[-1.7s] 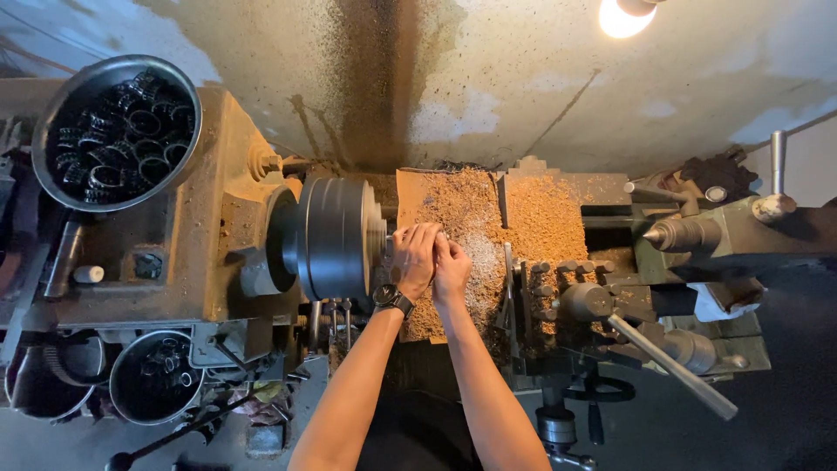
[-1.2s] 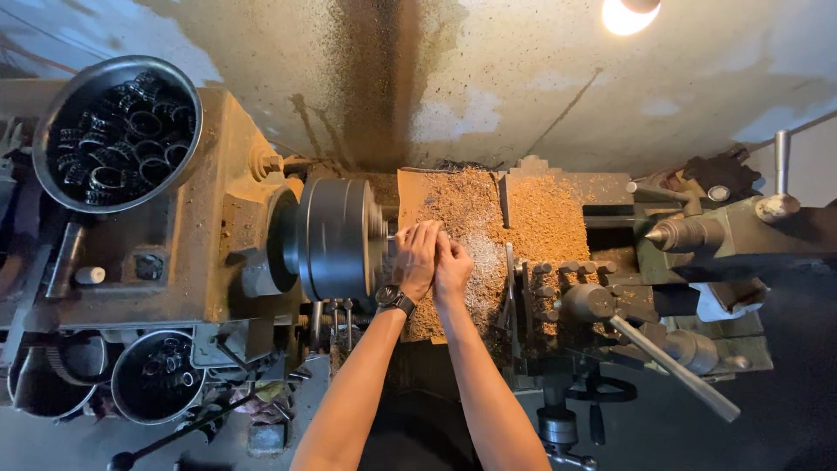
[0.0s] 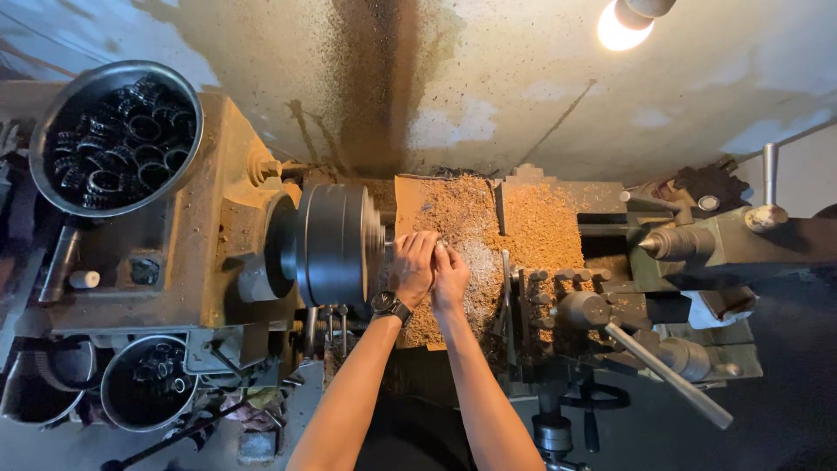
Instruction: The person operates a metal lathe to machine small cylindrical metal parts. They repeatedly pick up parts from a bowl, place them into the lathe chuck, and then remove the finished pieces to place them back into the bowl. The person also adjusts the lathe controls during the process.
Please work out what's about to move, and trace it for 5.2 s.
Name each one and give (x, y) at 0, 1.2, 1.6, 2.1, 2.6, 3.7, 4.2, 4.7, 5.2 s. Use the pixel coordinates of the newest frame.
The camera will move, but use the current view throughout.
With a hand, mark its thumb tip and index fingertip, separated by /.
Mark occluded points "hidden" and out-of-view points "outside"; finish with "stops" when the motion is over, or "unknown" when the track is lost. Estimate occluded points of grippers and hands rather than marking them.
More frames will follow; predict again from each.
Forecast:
small slotted metal ring: (439, 243) (467, 314) (461, 338) (459, 341) (456, 346) hidden hidden hidden hidden
small slotted metal ring: hidden hidden hidden hidden hidden hidden hidden (351, 323) (453, 307)
dark abrasive pad: hidden hidden hidden hidden hidden hidden (470, 342) (422, 349) hidden
left hand: (437, 246)/(437, 233) (437, 339)/(437, 322) (441, 349)/(441, 337) (443, 349)/(444, 339) (444, 363)/(441, 353) (13, 300)/outside (98, 162)/(108, 155) (348, 346)/(342, 306) (438, 339)/(439, 303)
right hand: (443, 245)/(434, 242) (459, 320)/(472, 300) (455, 350)/(472, 323) (452, 350)/(468, 323) (457, 358)/(466, 329) unknown

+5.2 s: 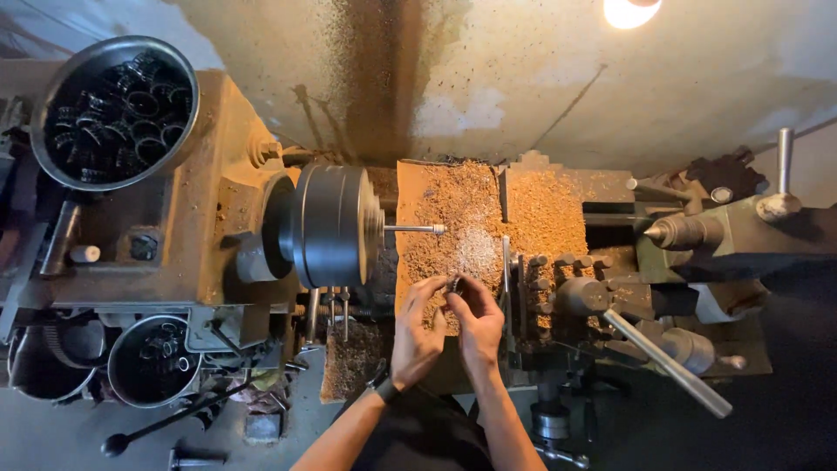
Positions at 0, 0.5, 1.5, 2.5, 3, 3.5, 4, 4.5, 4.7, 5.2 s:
small slotted metal ring: (455, 284) (467, 301) (459, 318) (461, 338) (461, 342) (462, 347) (467, 347) (456, 345) (403, 345) (174, 336)
dark abrasive pad: hidden hidden hidden hidden hidden hidden hidden hidden (469, 344) (474, 316)
left hand: (440, 314)/(441, 279) (453, 314)/(449, 298) (444, 324)/(446, 309) (448, 346)/(444, 330) (452, 351)/(444, 333) (452, 355)/(448, 335) (445, 353)/(442, 328) (444, 362)/(440, 339) (404, 367)/(397, 355) (186, 330)/(169, 329)
right hand: (454, 298)/(460, 278) (461, 308)/(479, 294) (463, 328)/(475, 313) (466, 350)/(469, 339) (468, 354)/(474, 335) (469, 358)/(472, 337) (472, 356)/(474, 335) (462, 355)/(464, 334) (479, 343)/(479, 324) (486, 302)/(481, 294)

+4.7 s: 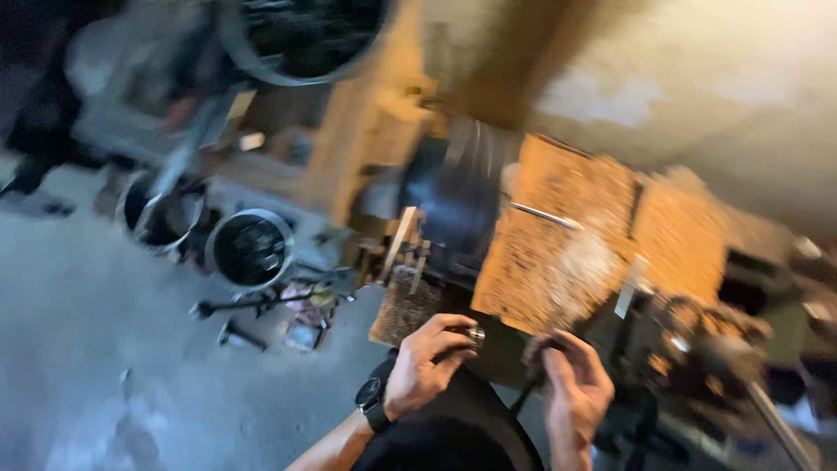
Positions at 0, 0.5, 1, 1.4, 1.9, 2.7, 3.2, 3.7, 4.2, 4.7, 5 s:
small slotted metal ring: (475, 335) (241, 263) hidden hidden hidden hidden hidden hidden hidden hidden hidden
small slotted metal ring: hidden hidden hidden hidden (446, 292) (543, 349) (525, 336) (524, 222) (530, 219) hidden hidden
dark abrasive pad: (538, 351) (546, 323) (528, 317) (532, 311) hidden hidden hidden hidden hidden hidden hidden
left hand: (470, 357)/(467, 344) (252, 260)/(238, 255) (114, 166)/(102, 156) (240, 47)/(249, 34) (435, 279)/(446, 265) (524, 352)/(528, 343) (508, 338)/(517, 331) (519, 236)/(525, 203) (529, 222)/(535, 204) stops
right hand: (549, 353)/(553, 333) (564, 312)/(560, 302) (541, 312)/(538, 302) (542, 301)/(540, 294) (490, 350)/(525, 321) (542, 356)/(576, 352) (524, 340)/(550, 325) (531, 226)/(532, 216) (527, 225)/(521, 218) stops

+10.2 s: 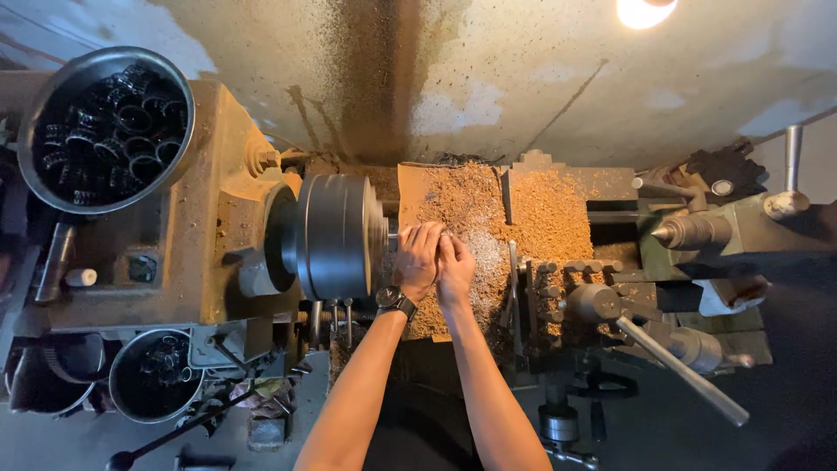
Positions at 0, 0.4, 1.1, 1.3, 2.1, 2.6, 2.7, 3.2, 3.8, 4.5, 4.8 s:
small slotted metal ring: hidden (444, 234) hidden hidden hidden hidden hidden (454, 253) (454, 297) (465, 272) (444, 242)
left hand: (440, 240)/(442, 223) (441, 239)/(441, 223) (441, 237)/(441, 220) (441, 237)/(441, 222) (444, 238)/(445, 222) (444, 238)/(444, 221) (444, 239)/(444, 222) (438, 276)/(439, 253) (438, 295)/(457, 298) (446, 295)/(454, 275) (444, 254)/(438, 223)
right hand: (448, 235)/(440, 234) (447, 235)/(437, 232) (447, 232)/(437, 236) (448, 232)/(438, 233) (449, 231)/(442, 238) (450, 232)/(444, 239) (451, 234)/(443, 232) (464, 237)/(452, 247) (450, 307)/(467, 285) (469, 278)/(464, 269) (453, 243)/(447, 238)

